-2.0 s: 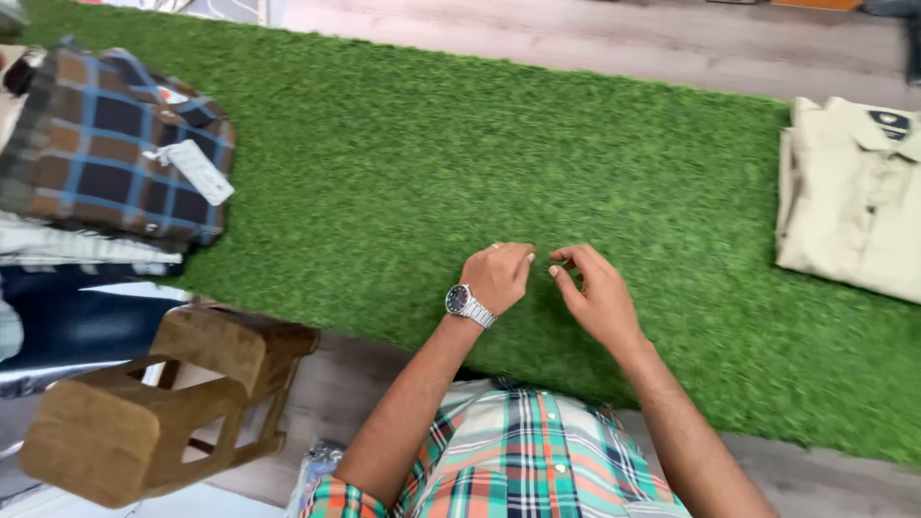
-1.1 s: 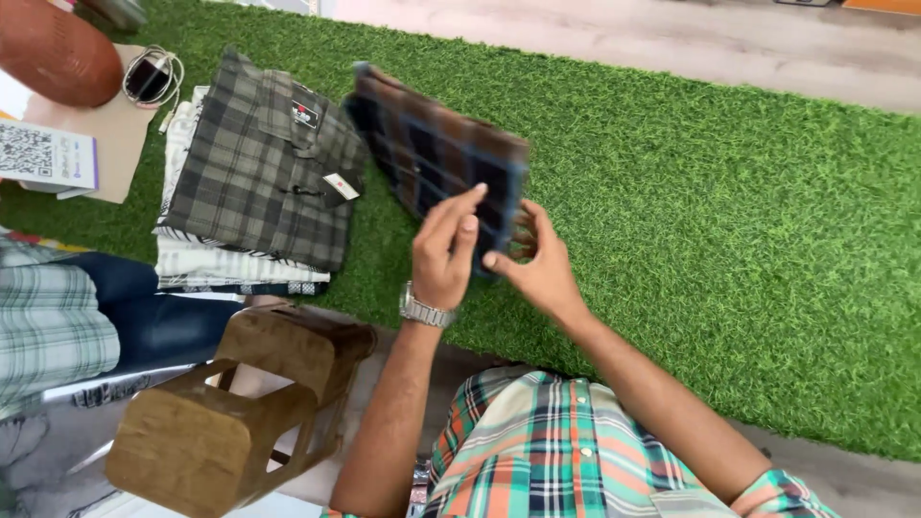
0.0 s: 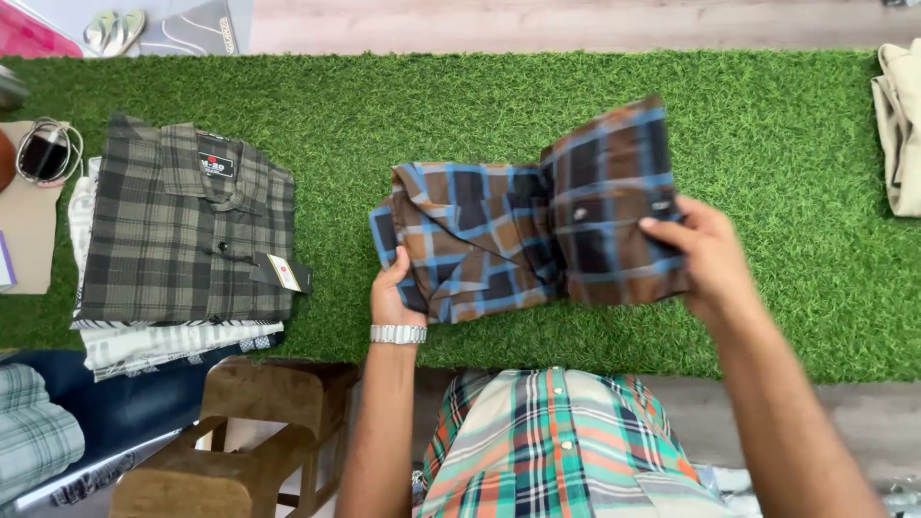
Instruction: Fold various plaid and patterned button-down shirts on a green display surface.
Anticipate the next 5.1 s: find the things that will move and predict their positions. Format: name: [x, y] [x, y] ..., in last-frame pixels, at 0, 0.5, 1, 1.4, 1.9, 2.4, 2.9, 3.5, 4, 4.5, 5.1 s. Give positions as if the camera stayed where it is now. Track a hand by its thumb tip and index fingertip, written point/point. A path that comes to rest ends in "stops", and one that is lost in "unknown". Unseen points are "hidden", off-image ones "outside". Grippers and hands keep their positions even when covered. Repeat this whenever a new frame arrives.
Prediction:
brown, navy and blue plaid shirt: [535, 227] [550, 238] [586, 249] [571, 245] [582, 240] [591, 186] [586, 193] [583, 131] [580, 190] [551, 193] [575, 210]
left hand: [401, 249]/[411, 236] [379, 255]/[384, 255] [330, 249]/[322, 252] [477, 228]/[454, 208] [464, 171]/[452, 174] [427, 54]/[358, 25] [481, 303]/[447, 228] [449, 199]/[423, 158] [409, 346]/[449, 311] [358, 362]/[365, 359] [354, 332]/[352, 359]
right hand: [647, 223]/[640, 206] [579, 239]/[639, 205] [821, 236]/[809, 235] [769, 253]/[794, 255] [787, 215]/[801, 208] [847, 155]/[822, 150] [721, 238]/[736, 249] [760, 161]/[757, 189] [829, 225]/[763, 229] [786, 273]/[777, 282] [776, 313]/[766, 325]

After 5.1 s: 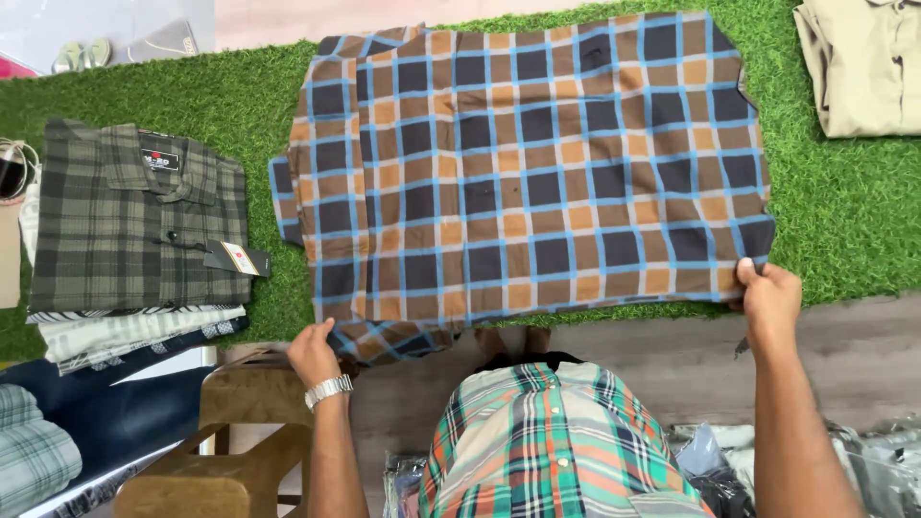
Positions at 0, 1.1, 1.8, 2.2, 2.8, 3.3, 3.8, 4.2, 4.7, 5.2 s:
left hand: [326, 317]/[326, 343] [493, 225]/[493, 227] [492, 209]/[489, 211] [427, 325]/[430, 334] [450, 280]/[440, 273] [448, 240]/[447, 242] [379, 457]/[373, 423] [483, 317]/[475, 303] [478, 332]/[474, 334] [419, 367]/[418, 359]
right hand: [742, 263]/[734, 276] [683, 216]/[708, 188] [689, 223]/[713, 197] [691, 223]/[714, 197] [692, 223]/[715, 199] [693, 222]/[716, 198] [688, 219]/[710, 194] stops

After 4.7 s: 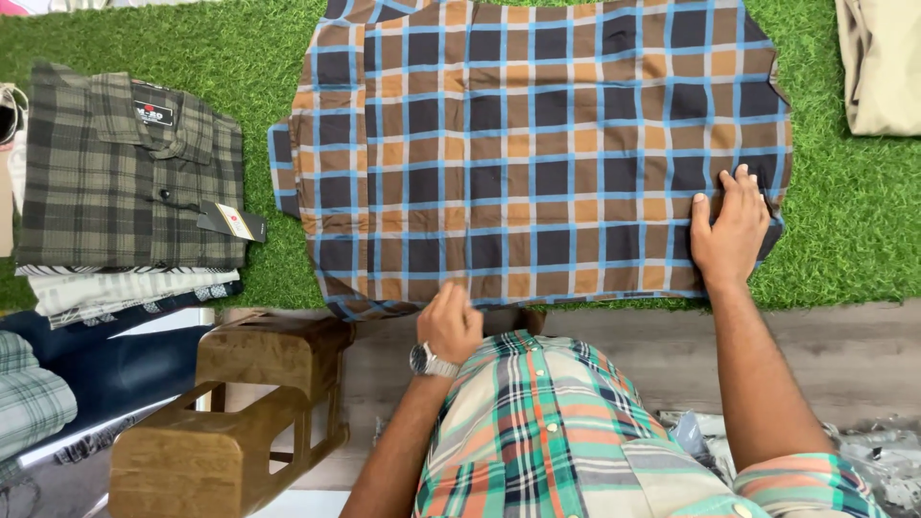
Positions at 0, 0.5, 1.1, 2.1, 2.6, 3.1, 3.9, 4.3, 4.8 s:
left hand: [470, 304]/[466, 306] [409, 336]/[408, 329] [484, 274]/[479, 281] [442, 284]/[433, 275] [402, 314]/[405, 319] [345, 330]/[328, 320] [493, 169]/[486, 165] [422, 218]/[429, 225] [325, 336]/[303, 326]
right hand: [699, 198]/[724, 174] [696, 195]/[721, 171] [699, 197]/[725, 171] [703, 194]/[728, 170] [704, 192]/[729, 168] [706, 193]/[729, 170] [559, 212]/[559, 191] [560, 214]/[561, 194] [624, 221]/[643, 198]

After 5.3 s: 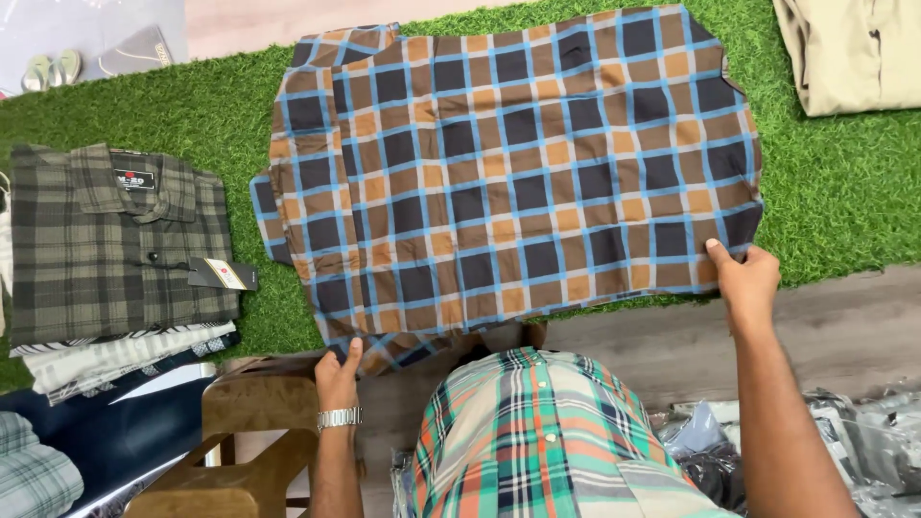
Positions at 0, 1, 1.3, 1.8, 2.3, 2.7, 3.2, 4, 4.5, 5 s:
brown, navy and blue plaid shirt: [511, 176] [513, 167] [511, 161] [498, 163] [483, 169] [502, 167] [508, 166] [511, 165] [504, 162] [516, 163]
left hand: [352, 342]/[356, 346] [358, 305]/[351, 312] [332, 234]/[340, 230] [336, 199]/[354, 192] [360, 224]/[376, 209] [346, 235]/[361, 225] [353, 243]/[358, 249] [356, 243]/[358, 252] [344, 236]/[359, 226] [373, 235]/[332, 215]
right hand: [713, 243]/[723, 252] [645, 248]/[614, 269] [458, 299]/[455, 278] [484, 350]/[480, 340] [612, 157]/[629, 134] [651, 193]/[658, 194] [646, 221]/[650, 194] [689, 351]/[712, 329] [722, 161]/[730, 156] [505, 213]/[522, 171]

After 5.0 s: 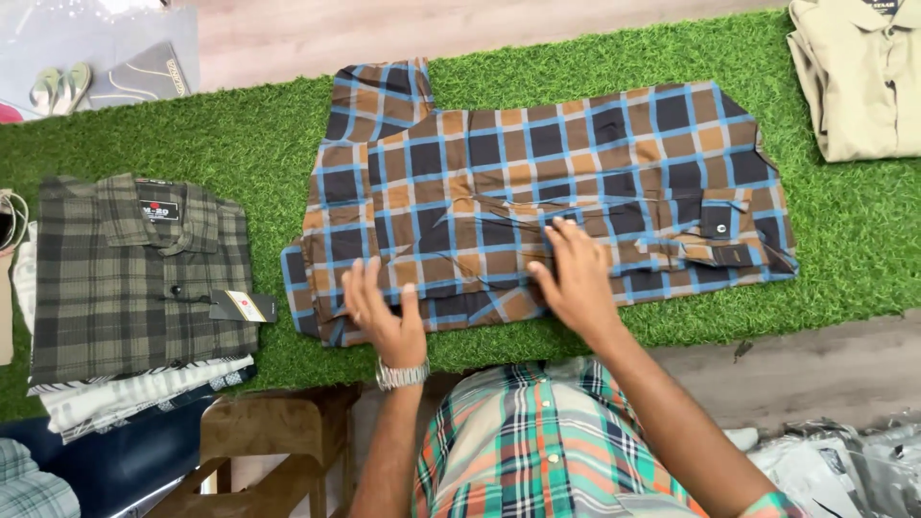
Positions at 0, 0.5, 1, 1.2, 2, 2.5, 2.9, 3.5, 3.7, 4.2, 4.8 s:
brown, navy and blue plaid shirt: [540, 213] [540, 213] [541, 215] [535, 213] [554, 248] [558, 251] [547, 251] [560, 250] [559, 248] [554, 260] [553, 257]
left hand: [402, 282]/[363, 263] [457, 245]/[435, 207] [381, 136]/[328, 110] [381, 110]/[362, 113] [395, 211]/[396, 212] [426, 260]/[417, 242] [429, 293]/[422, 294] [449, 309]/[432, 302] [445, 299]/[425, 296] [445, 253]/[440, 235] [474, 278]/[446, 230]
right hand: [533, 265]/[551, 225] [680, 212]/[723, 175] [645, 114]/[645, 83] [663, 115]/[657, 103] [630, 239]/[632, 230] [491, 266]/[488, 221] [647, 208]/[675, 166] [525, 150]/[465, 169] [609, 135]/[568, 124] [781, 203]/[787, 191] [509, 259]/[517, 220]

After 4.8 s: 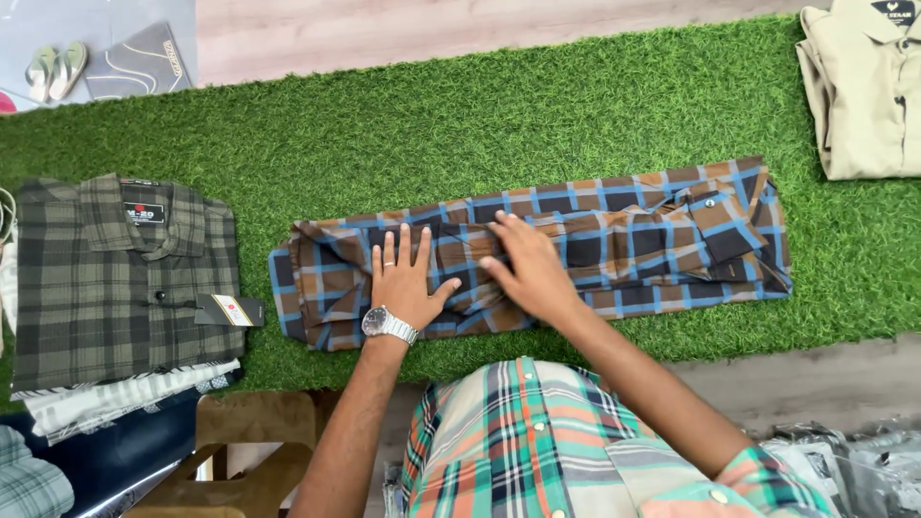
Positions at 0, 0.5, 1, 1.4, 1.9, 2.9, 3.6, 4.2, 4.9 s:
brown, navy and blue plaid shirt: [532, 259] [532, 259] [526, 261] [468, 275] [455, 273] [470, 271] [465, 262] [461, 262] [547, 191]
left hand: [452, 279]/[424, 230] [457, 304]/[412, 228] [456, 296]/[406, 230] [509, 247]/[537, 234] [498, 274]/[493, 252] [522, 258]/[494, 221] [426, 273]/[410, 258] [432, 256]/[406, 220] [429, 165]/[438, 119]
right hand: [486, 262]/[495, 222] [708, 211]/[768, 202] [729, 219]/[774, 217] [583, 232]/[602, 216] [569, 236]/[587, 199] [602, 248]/[608, 233] [468, 255]/[480, 226] [481, 240]/[504, 194] [554, 270]/[550, 267]

